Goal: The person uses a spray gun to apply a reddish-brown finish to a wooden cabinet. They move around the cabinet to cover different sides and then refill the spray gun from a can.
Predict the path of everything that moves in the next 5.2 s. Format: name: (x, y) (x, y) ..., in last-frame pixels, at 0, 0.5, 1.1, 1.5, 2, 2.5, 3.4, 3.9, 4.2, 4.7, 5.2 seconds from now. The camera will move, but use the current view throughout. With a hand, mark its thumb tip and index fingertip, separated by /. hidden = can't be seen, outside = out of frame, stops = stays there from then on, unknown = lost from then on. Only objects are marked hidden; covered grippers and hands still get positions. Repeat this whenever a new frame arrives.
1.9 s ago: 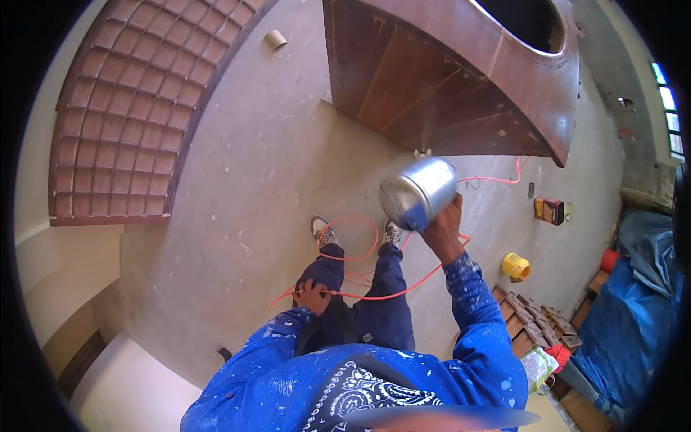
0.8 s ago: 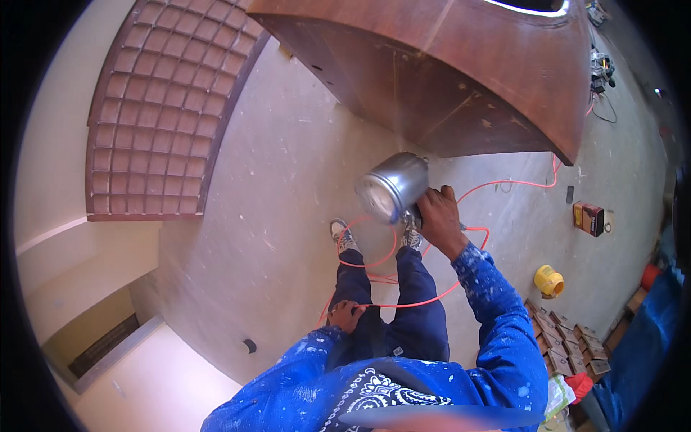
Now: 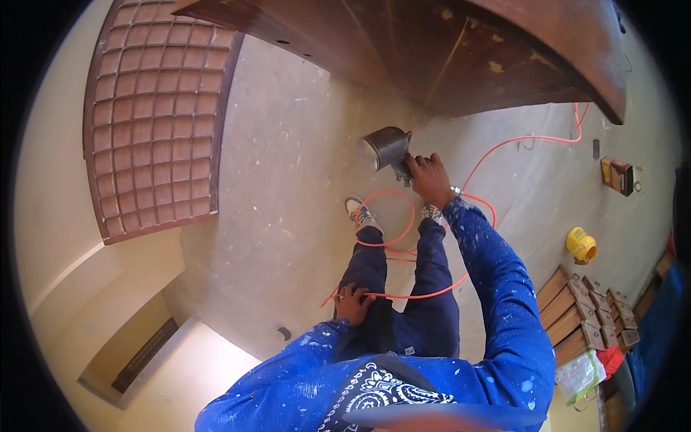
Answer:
silver spray gun: (394, 152) (404, 152) (424, 284) (394, 162) (397, 143) (419, 268) (398, 253) (414, 237) (414, 167) (423, 148) (483, 284)
round metal spray cup lid: (368, 153) (382, 150) (371, 369) (366, 166) (375, 139) (376, 325) (358, 249) (370, 253) (387, 168) (399, 145) (422, 359)
orange air hose: (410, 297) (400, 297) (498, 204) (401, 293) (405, 299) (439, 281) (411, 311) (407, 289) (409, 296) (427, 296) (537, 225)
left hand: (374, 299)/(367, 290) (365, 296)/(359, 288) (359, 285)/(353, 276) (363, 292)/(356, 284) (367, 296)/(361, 289) (371, 286)/(365, 281) (337, 283)/(329, 278) (347, 277)/(337, 273) (362, 289)/(352, 285) (380, 298)/(371, 295) (400, 293)/(388, 283)
right hand: (417, 172)/(408, 157) (424, 176)/(417, 161) (442, 250)/(447, 236) (420, 180)/(411, 166) (419, 171)/(413, 158) (444, 267)/(442, 248) (417, 294)/(419, 276) (431, 249)/(435, 238) (439, 190)/(434, 178) (444, 173)/(440, 164) (510, 260)/(517, 241)

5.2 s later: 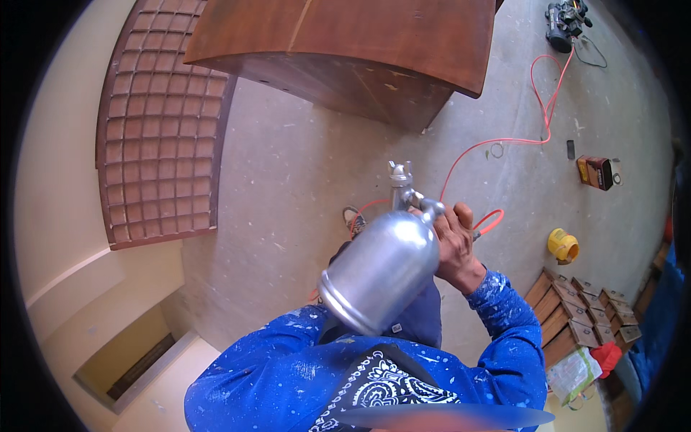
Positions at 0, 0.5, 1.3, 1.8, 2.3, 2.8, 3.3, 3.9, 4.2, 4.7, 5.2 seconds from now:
silver spray gun: (394, 246) (385, 172) (414, 240) (396, 185) (406, 169) (458, 267) (418, 188) (425, 180) (470, 223) (623, 280) hidden
round metal spray cup lid: (349, 305) (365, 171) (380, 296) (375, 186) (388, 165) (433, 335) (398, 189) (407, 177) (455, 243) hidden hidden
orange air hose: (491, 220) (396, 297) (378, 243) (394, 294) (399, 296) (395, 279) (403, 289) (412, 293) (423, 298) (452, 290) (493, 271)
left hand: (365, 285)/(357, 277) (361, 298)/(353, 297) (353, 288)/(349, 284) (357, 290)/(348, 289) (360, 292)/(352, 290) (367, 281)/(357, 280) (363, 285)/(354, 284) (363, 284)/(354, 283) (353, 278)/(345, 276) (318, 255)/(318, 255) (325, 265)/(326, 262)
right hand: (419, 229)/(416, 211) (404, 186)/(401, 181) (425, 222)/(425, 205) (414, 201)/(414, 193) (416, 192)/(419, 184) (442, 240)/(444, 228) (433, 202)/(432, 194) (443, 202)/(440, 192) (472, 250)/(476, 233) (532, 361)/(554, 327) unknown

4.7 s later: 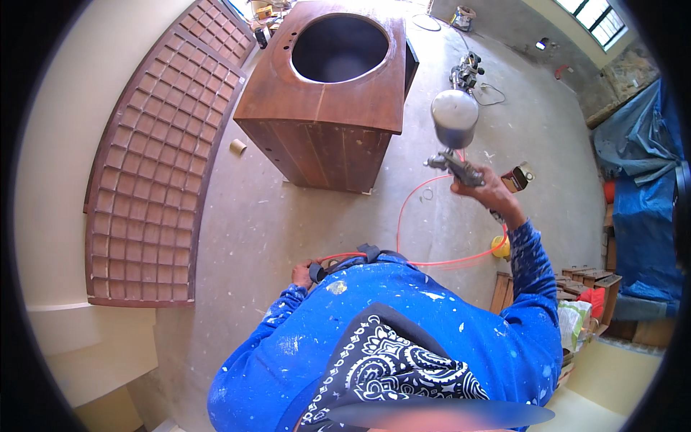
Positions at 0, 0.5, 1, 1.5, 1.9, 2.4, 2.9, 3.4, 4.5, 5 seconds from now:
silver spray gun: (456, 140) (487, 68) (477, 55) (460, 49) (449, 6) outside (452, 34) (450, 69) (458, 28) (481, 101)
round metal spray cup lid: (455, 108) (493, 33) (466, 19) (442, 9) outside outside (439, 8) (427, 46) (464, 16) (487, 90)
orange air hose: (421, 264) (441, 232) (472, 191) (482, 180) (475, 150) (456, 126) (484, 145) (472, 159) (459, 108) (377, 229)
left hand: (320, 264)/(318, 267) (332, 259)/(331, 261) (368, 245)/(367, 255) (375, 227)/(370, 245) (382, 210)/(382, 228) (398, 220)/(397, 228) (403, 233)/(402, 245) (398, 213)/(396, 226) (418, 214)/(423, 224) (382, 257)/(386, 270)
right hand: (452, 184)/(455, 177) (472, 90)/(477, 93) (486, 81)/(480, 79) (481, 68)/(475, 72) (452, 20)/(457, 25) outside/(443, 0) (462, 54)/(463, 58) (474, 94)/(467, 99) (451, 38)/(452, 43) (475, 118)/(475, 114)

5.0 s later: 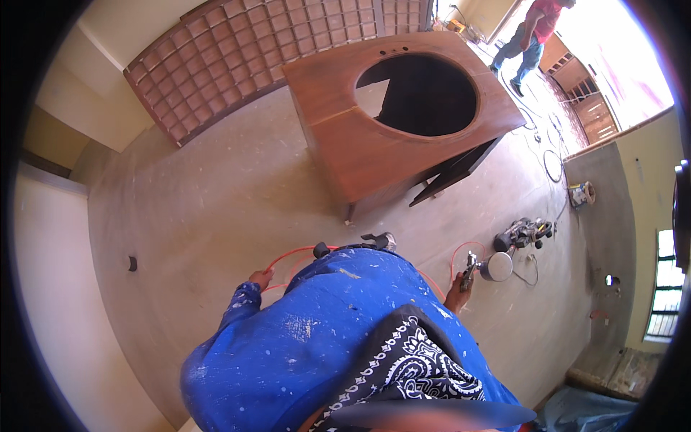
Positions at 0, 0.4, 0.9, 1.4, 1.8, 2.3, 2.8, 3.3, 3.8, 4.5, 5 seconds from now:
silver spray gun: (484, 268) (449, 302) (456, 304) (413, 324) (373, 371) (403, 366) (436, 352) (443, 371) outside (559, 392) (565, 386)
round metal spray cup lid: (500, 266) (464, 300) (477, 301) (434, 326) (388, 382) (418, 374) (446, 357) (455, 378) outside (566, 413) (577, 403)
orange air hose: (297, 249) (316, 254) (308, 245) (295, 216) (303, 221) (318, 241) (394, 289) (386, 302) (440, 276) (517, 310) (508, 281)
left hand: (274, 269)/(270, 279) (272, 273)/(268, 281) (265, 266)/(262, 274) (250, 223)/(245, 227) (257, 219)/(250, 224) (265, 233)/(258, 235) (374, 280)/(376, 280) (408, 399)/(377, 393) (438, 399)/(401, 390) (524, 394)/(498, 390) (490, 282)/(484, 278)
right hand: (460, 273)/(467, 270) (428, 305)/(434, 306) (435, 306)/(431, 315) (388, 320)/(387, 323) (352, 346)/(347, 350) (382, 353)/(383, 360) (415, 351)/(428, 353) (427, 364)/(437, 368) (465, 416)/(460, 414) (553, 387)/(544, 387) (559, 382)/(552, 383)

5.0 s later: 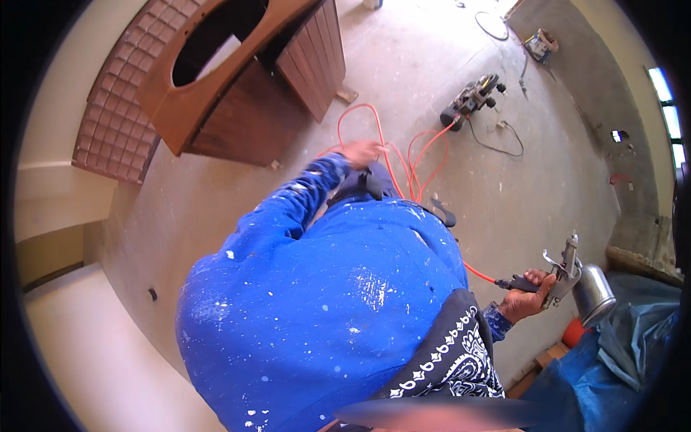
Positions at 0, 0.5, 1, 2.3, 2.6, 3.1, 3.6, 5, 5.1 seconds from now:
silver spray gun: (570, 283) (605, 315) (605, 258) (550, 125) (565, 119) (574, 118) (572, 106) (368, 137) (368, 139)
round metal spray cup lid: (600, 312) (626, 350) (640, 272) (607, 118) (621, 118) (636, 123) (631, 114) (347, 122) (347, 123)
orange air hose: (383, 146) (388, 154) (365, 158) (305, 196) (307, 192) (374, 174) (377, 170) (402, 134) (403, 137)
left hand: (381, 159)/(380, 159) (284, 244)/(277, 251) (344, 132)/(358, 136) (277, 190)/(281, 195) (273, 175)/(275, 177) (334, 145)/(333, 138) (386, 138)/(378, 139) (364, 129)/(374, 135) (363, 128)/(374, 134)
right hand: (555, 277)/(543, 281) (605, 302)/(590, 306) (594, 267)/(578, 271) (529, 149)/(522, 160) (546, 142)/(538, 156) (548, 125)/(539, 135) (532, 117)/(543, 111) (437, 129)/(441, 136) (438, 129)/(441, 136)

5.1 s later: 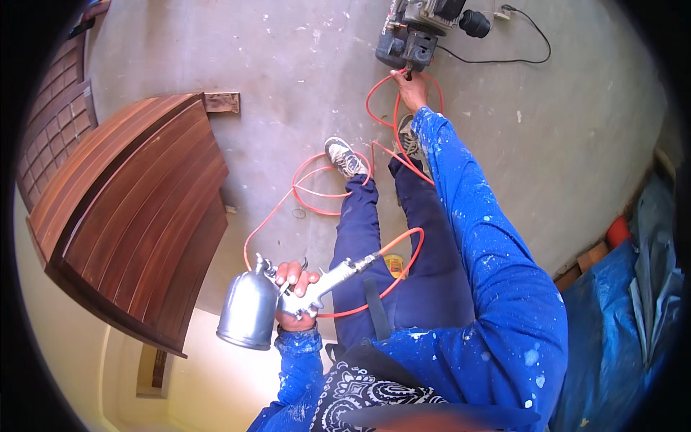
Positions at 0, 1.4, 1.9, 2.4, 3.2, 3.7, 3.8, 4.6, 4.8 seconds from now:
silver spray gun: (276, 299) (407, 200) (482, 80) (492, 95) (454, 346) (445, 356) (452, 360) (446, 304) (431, 284)
round metal spray cup lid: (243, 340) (421, 221) (510, 87) (518, 108) (478, 366) (467, 364) (468, 370) (468, 336) (440, 325)
orange air hose: (324, 205) (457, 230) (383, 156) (410, 175) (456, 320) (380, 373) (384, 375) (374, 349) (358, 332)
left hand: (262, 267)/(278, 277) (396, 169)/(403, 158) (328, 262)/(307, 231) (401, 222)/(393, 165) (454, 357)/(504, 370) (439, 374)/(468, 371) (448, 375)/(472, 375) (482, 337)/(484, 325) (447, 324)/(457, 313)
right hand: (389, 72)/(401, 74) (399, 231)/(412, 213) (466, 84)/(468, 93) (475, 112)/(476, 108) (413, 338)/(432, 330) (423, 351)/(430, 343) (431, 352)/(438, 347) (430, 318)/(436, 312) (419, 299)/(422, 295)

